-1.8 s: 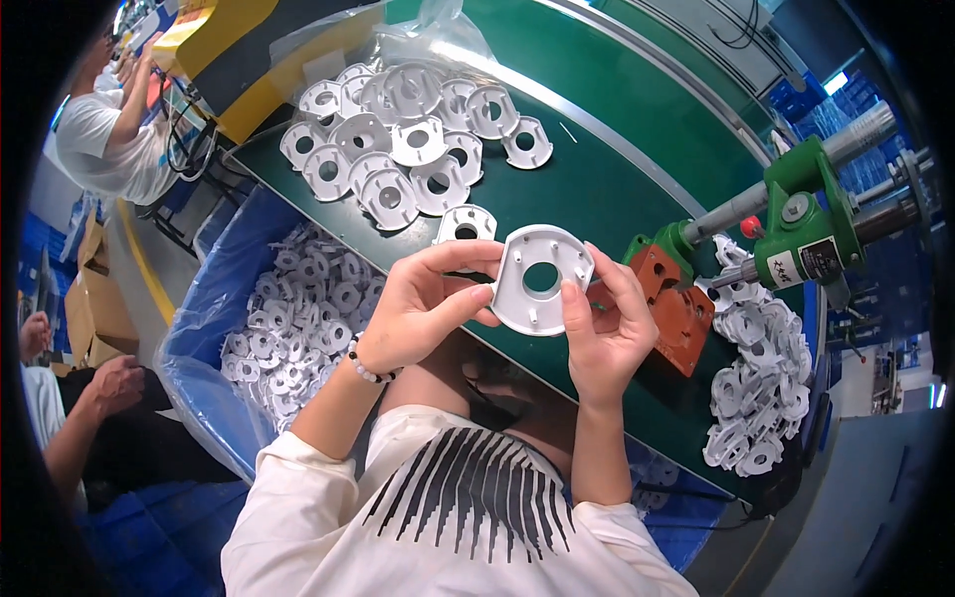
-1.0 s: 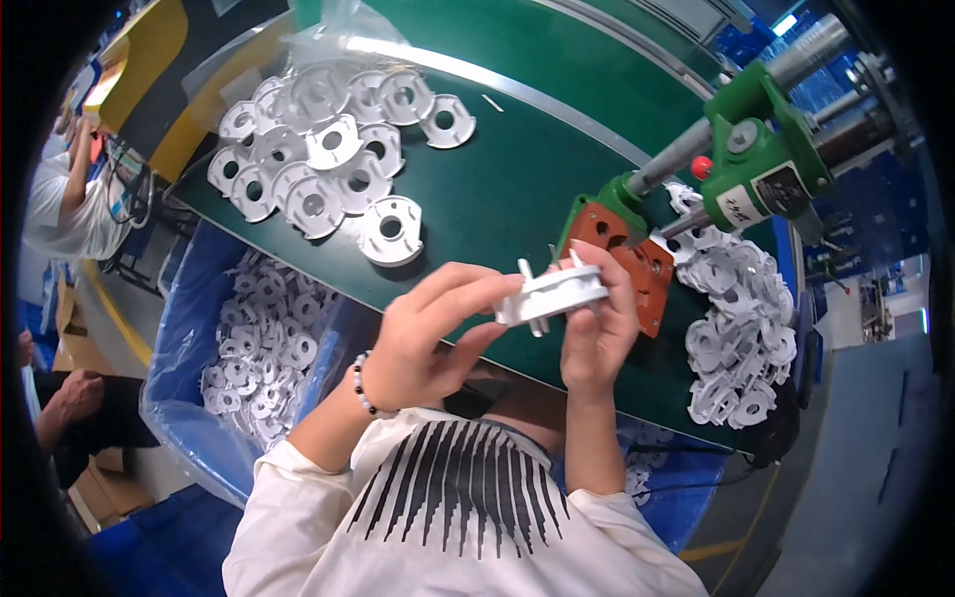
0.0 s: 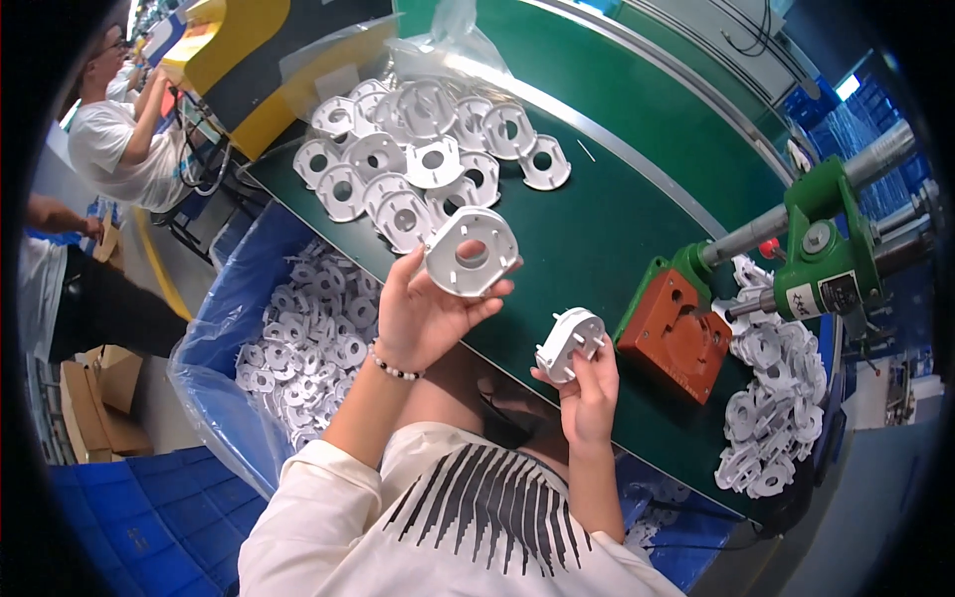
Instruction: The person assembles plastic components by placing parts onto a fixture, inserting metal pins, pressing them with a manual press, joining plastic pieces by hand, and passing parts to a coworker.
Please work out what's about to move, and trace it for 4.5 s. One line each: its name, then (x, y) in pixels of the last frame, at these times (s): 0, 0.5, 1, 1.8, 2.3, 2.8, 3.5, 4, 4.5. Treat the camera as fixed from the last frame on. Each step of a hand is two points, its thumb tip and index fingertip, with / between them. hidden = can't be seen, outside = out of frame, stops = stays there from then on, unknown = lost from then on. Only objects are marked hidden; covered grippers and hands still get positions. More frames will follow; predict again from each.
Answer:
white plastic ring assembly: (570, 345) (565, 338) (569, 336) (540, 334) (500, 326) (483, 319) (487, 316) (491, 308) (490, 308)
white plastic ring assembly: (472, 252) (461, 261) (406, 270) (146, 209) (135, 192) (141, 173) (141, 146) (135, 139) (133, 127)
left hand: (413, 243)/(482, 237) (392, 253)/(472, 238) (341, 269)/(436, 248) (129, 242)/(145, 194) (108, 214)/(138, 179) (122, 189)/(132, 177) (133, 160)/(137, 155) (127, 152)/(124, 152) (133, 143)/(131, 136)
right hand: (575, 350)/(584, 315) (575, 346)/(584, 316) (577, 353)/(593, 317) (544, 338)/(550, 302) (487, 314)/(492, 296) (471, 300)/(483, 305) (485, 307)/(495, 270) (493, 299)/(491, 272) (488, 303)/(485, 279)

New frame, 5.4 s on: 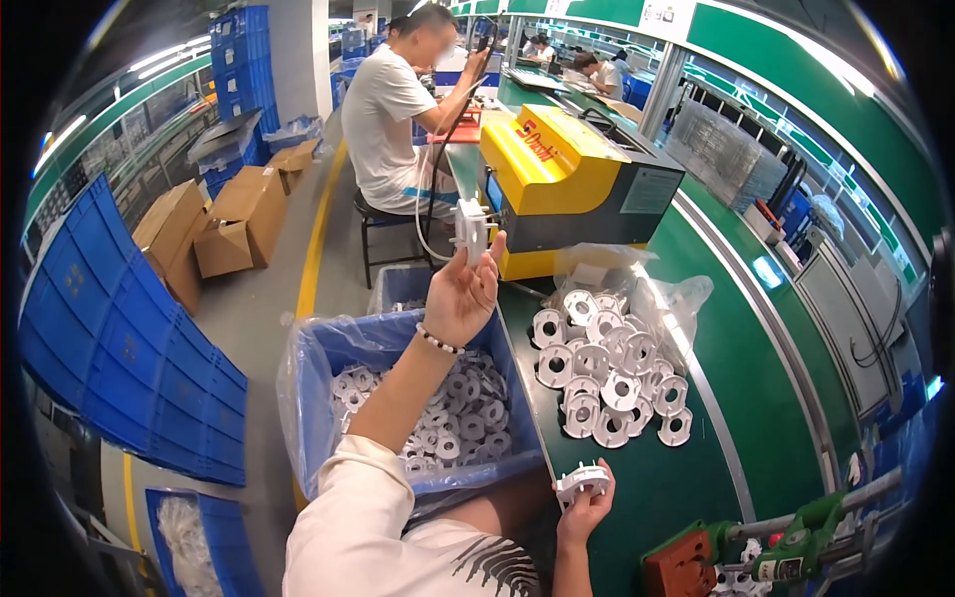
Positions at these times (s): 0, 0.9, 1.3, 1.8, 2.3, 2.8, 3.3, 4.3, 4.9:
white plastic ring assembly: (582, 482) (584, 495) (578, 478) (536, 445) (475, 388) (462, 374) (435, 188) (407, 178) (426, 173)
white plastic ring assembly: (472, 230) (480, 237) (503, 373) (514, 364) (448, 320) (445, 309) (409, 165) (393, 182) (409, 171)
left hand: (456, 243)/(495, 234) (464, 245)/(481, 241) (484, 390)/(490, 376) (498, 384)/(529, 390) (428, 345)/(448, 345) (422, 334)/(444, 341) (399, 171)/(404, 182) (384, 186)/(397, 188) (403, 175)/(410, 177)
right hand: (580, 481)/(599, 461) (589, 493)/(601, 471) (581, 481)/(609, 465) (517, 466)/(568, 449) (493, 442)/(504, 421) (482, 448)/(490, 429) (482, 445)/(489, 429) (479, 437)/(491, 409) (477, 442)/(488, 414)

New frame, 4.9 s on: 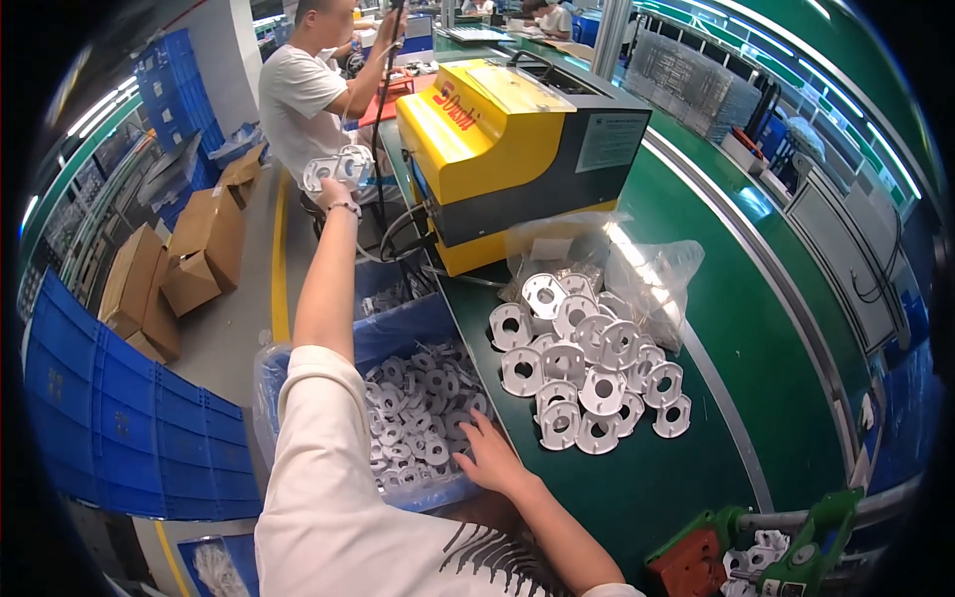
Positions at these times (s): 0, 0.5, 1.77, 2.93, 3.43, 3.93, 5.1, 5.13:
white plastic ring assembly: (352, 166) (366, 166) (357, 148) (367, 140) (374, 152) (358, 165) (699, 563) (698, 562)
white plastic ring assembly: (322, 175) (335, 167) (369, 71) (369, 71) (369, 71) hidden hidden hidden
left hand: (327, 175)/(336, 174) (337, 167)/(351, 176) (327, 148)/(349, 160) (364, 147)/(361, 152) (355, 152)/(350, 140) (350, 162)/(356, 160) (711, 547)/(702, 543) (709, 545)/(701, 540)
right hand: (457, 456)/(463, 423) (457, 456)/(463, 425) (460, 459)/(464, 429) (460, 457)/(464, 429) (460, 457)/(461, 430) (456, 456)/(456, 431) (882, 506)/(874, 483) (878, 502)/(870, 482)

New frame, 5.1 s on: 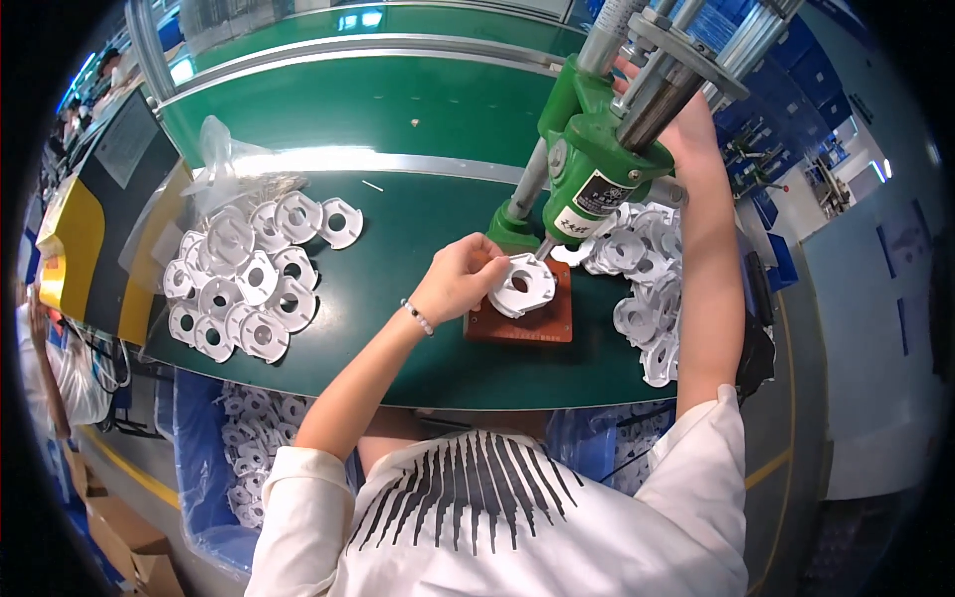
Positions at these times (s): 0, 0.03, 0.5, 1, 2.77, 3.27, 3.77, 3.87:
metal press lever: (667, 191) (667, 192) (671, 194) (669, 192) hidden hidden (666, 71) (659, 72)
left hand: (507, 263)/(498, 268) (502, 264)/(494, 268) (496, 264)/(487, 269) (491, 262)/(484, 266) (502, 287)/(486, 298) (499, 283)/(486, 293) (507, 273)/(491, 283) (505, 273)/(489, 285)
right hand: (663, 60)/(626, 57) (653, 62)/(621, 61) (639, 123)/(620, 123) (622, 142)/(594, 139) unknown

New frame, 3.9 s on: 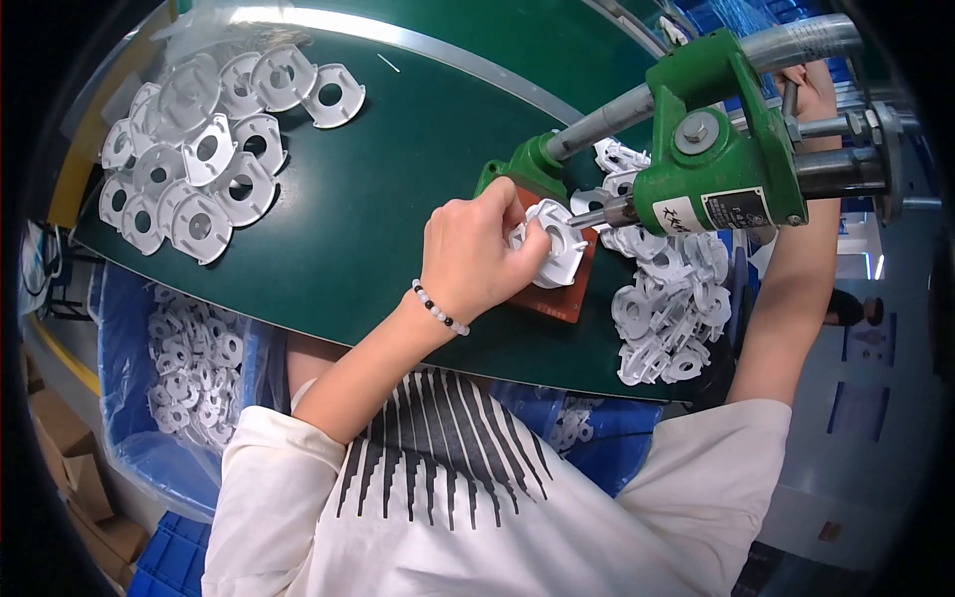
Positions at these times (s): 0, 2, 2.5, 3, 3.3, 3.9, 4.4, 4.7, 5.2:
white plastic ring assembly: (551, 243) (513, 234) (118, 305) hidden hidden hidden hidden hidden hidden
left hand: (530, 221)/(506, 228) (466, 216)/(444, 230) (150, 275)/(150, 274) unknown

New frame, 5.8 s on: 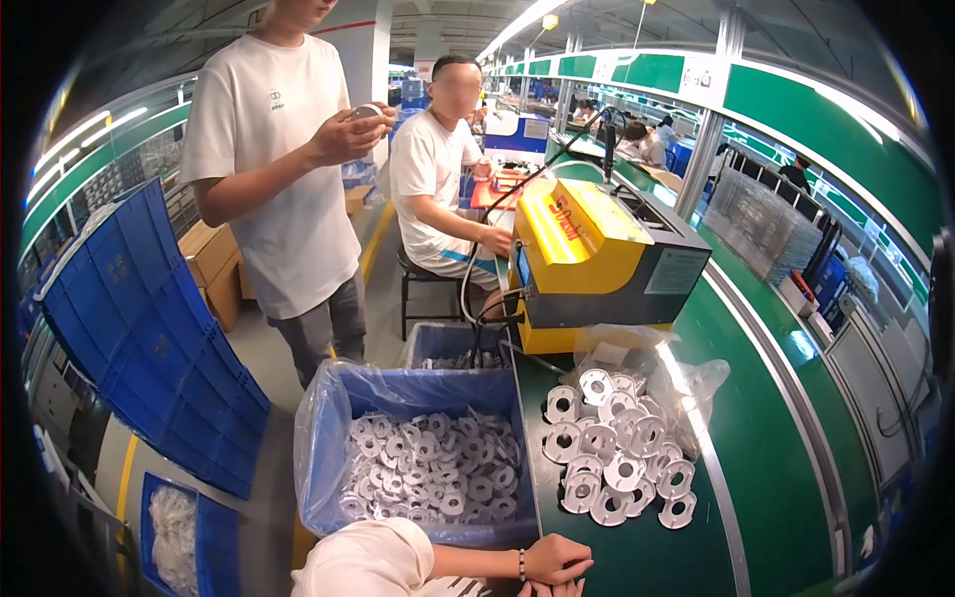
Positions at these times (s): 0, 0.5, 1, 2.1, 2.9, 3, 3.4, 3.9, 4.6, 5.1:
right hand: (528, 585)/(539, 577) outside outside outside outside outside unknown

